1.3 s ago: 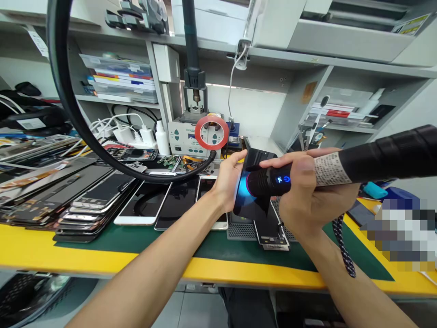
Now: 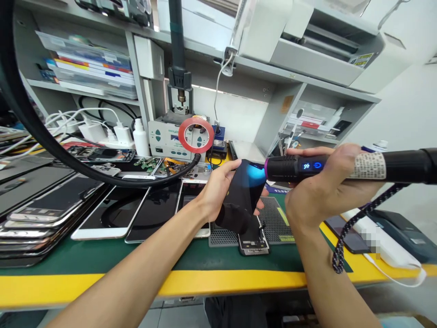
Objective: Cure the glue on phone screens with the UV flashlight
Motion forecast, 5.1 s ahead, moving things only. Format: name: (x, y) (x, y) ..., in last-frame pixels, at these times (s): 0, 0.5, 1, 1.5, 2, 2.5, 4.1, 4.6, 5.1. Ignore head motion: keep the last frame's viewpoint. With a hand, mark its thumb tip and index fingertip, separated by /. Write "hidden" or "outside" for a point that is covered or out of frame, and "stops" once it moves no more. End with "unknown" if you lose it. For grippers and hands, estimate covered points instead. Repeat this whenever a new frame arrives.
black UV flashlight: (358, 166) (367, 158) (340, 151) (329, 151) (326, 150) (327, 151) hidden (250, 106) (250, 104)
black phone screen: (242, 197) (240, 191) (241, 193) (240, 196) (240, 199) (238, 200) (236, 190) (232, 190) (231, 190)
purple-rimmed flashlight lens cap: (274, 169) (279, 173) (277, 175) (275, 176) (276, 179) (278, 180) hidden (240, 154) (240, 155)
left hand: (241, 162)/(266, 179) (239, 150)/(265, 181) (244, 158)/(261, 167) (241, 160)/(265, 181) (242, 161)/(263, 184) (244, 161)/(262, 182) (236, 160)/(258, 173) (232, 160)/(252, 172) (232, 157)/(250, 171)
right hand: (352, 145)/(363, 157) (365, 134)/(350, 148) (343, 131)/(326, 139) (325, 131)/(318, 142) (322, 129)/(311, 139) (321, 130)/(312, 135) unknown

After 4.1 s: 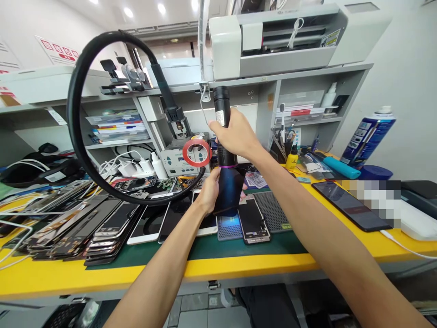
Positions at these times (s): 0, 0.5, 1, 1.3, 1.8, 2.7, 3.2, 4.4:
black UV flashlight: hidden (219, 126) (218, 125) (219, 122) (220, 127) (229, 121) (227, 120) (241, 113)
purple-rimmed flashlight lens cap: hidden (223, 163) (223, 164) (223, 163) (224, 164) (225, 157) (225, 158) (229, 145)
left hand: (224, 168)/(244, 174) (222, 168)/(241, 174) (221, 165)/(239, 173) (221, 165)/(239, 172) (222, 164)/(242, 174) (220, 163)/(243, 175) (220, 163)/(242, 174) (212, 158)/(239, 171)

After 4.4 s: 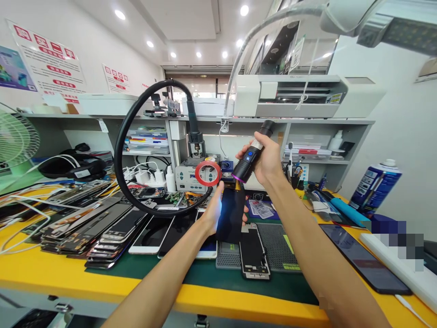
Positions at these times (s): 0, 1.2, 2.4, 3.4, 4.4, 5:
black UV flashlight: (255, 149) (247, 205) (265, 215) (261, 219) (279, 218) (278, 219)
black phone screen: (231, 215) (225, 212) (229, 214) (229, 215) (229, 220) (228, 229)
purple-rimmed flashlight lens cap: (241, 174) (239, 184) (252, 192) (249, 196) (261, 191) (262, 192)
left hand: (224, 182)/(246, 198) (227, 186)/(237, 185) (235, 186)/(243, 197) (233, 186)/(242, 204) (237, 200)/(241, 203) (235, 210)/(234, 211)
right hand: (254, 130)/(251, 142) (242, 217)/(239, 197) (260, 192)/(250, 202) (256, 197)/(245, 209) (270, 191)/(253, 201) (270, 191)/(255, 200)

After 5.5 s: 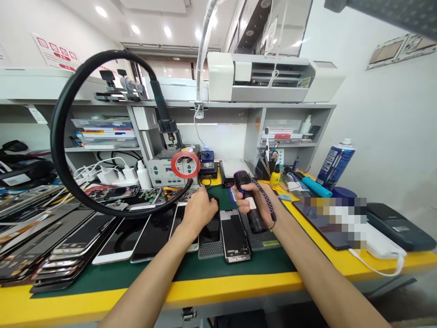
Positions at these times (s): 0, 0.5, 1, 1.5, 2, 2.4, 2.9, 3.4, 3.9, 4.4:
black UV flashlight: (251, 203) (248, 205) (246, 212) (237, 213) (238, 217) (239, 217) (236, 214) (236, 217) (237, 210) (239, 209)
purple-rimmed flashlight lens cap: (241, 179) (239, 180) (233, 186) (227, 190) (228, 190) (227, 189) (225, 186) (225, 187) (228, 181) (229, 180)
left hand: (211, 199)/(207, 193) (211, 202)/(202, 198) (235, 176)/(238, 189) (231, 177)/(235, 184) (233, 179)/(232, 184) (236, 182)/(236, 188) (235, 182)/(236, 188) (238, 181)/(234, 188) (231, 181)/(235, 185) (232, 181)/(234, 184)
right hand: (242, 186)/(236, 187) (236, 191)/(235, 192) (234, 197)/(235, 201) (224, 211)/(235, 215) (220, 217)/(235, 219) (228, 226)/(236, 221) (227, 224)/(236, 222) (220, 222)/(232, 223) (219, 211)/(231, 215) (219, 208)/(235, 217)

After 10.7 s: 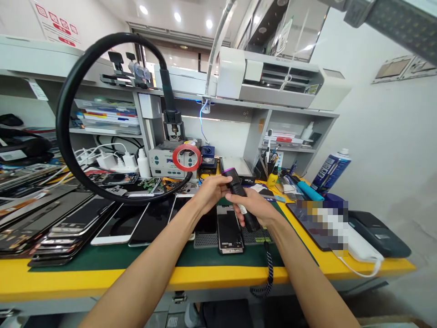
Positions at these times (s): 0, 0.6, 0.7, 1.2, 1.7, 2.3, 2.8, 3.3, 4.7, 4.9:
black UV flashlight: (242, 201) (242, 200) (241, 201) (241, 200) (242, 201) (242, 201) (251, 189) (250, 189) (255, 201) (254, 201)
left hand: (235, 178)/(234, 182) (235, 179)/(235, 179) (236, 178)/(235, 178) (233, 174)/(232, 179) (231, 171)/(232, 178) (235, 174)/(234, 180) (224, 168)/(227, 175) (221, 167)/(228, 175) (242, 185)/(241, 166) (239, 186)/(241, 168)
right hand: (224, 195)/(234, 200) (225, 195)/(233, 201) (224, 195)/(233, 201) (225, 196)/(234, 199) (224, 197)/(232, 201) (225, 198)/(234, 201) (236, 193)/(242, 190) (237, 191)/(242, 189) (246, 189)/(251, 194) (246, 189)/(251, 194)

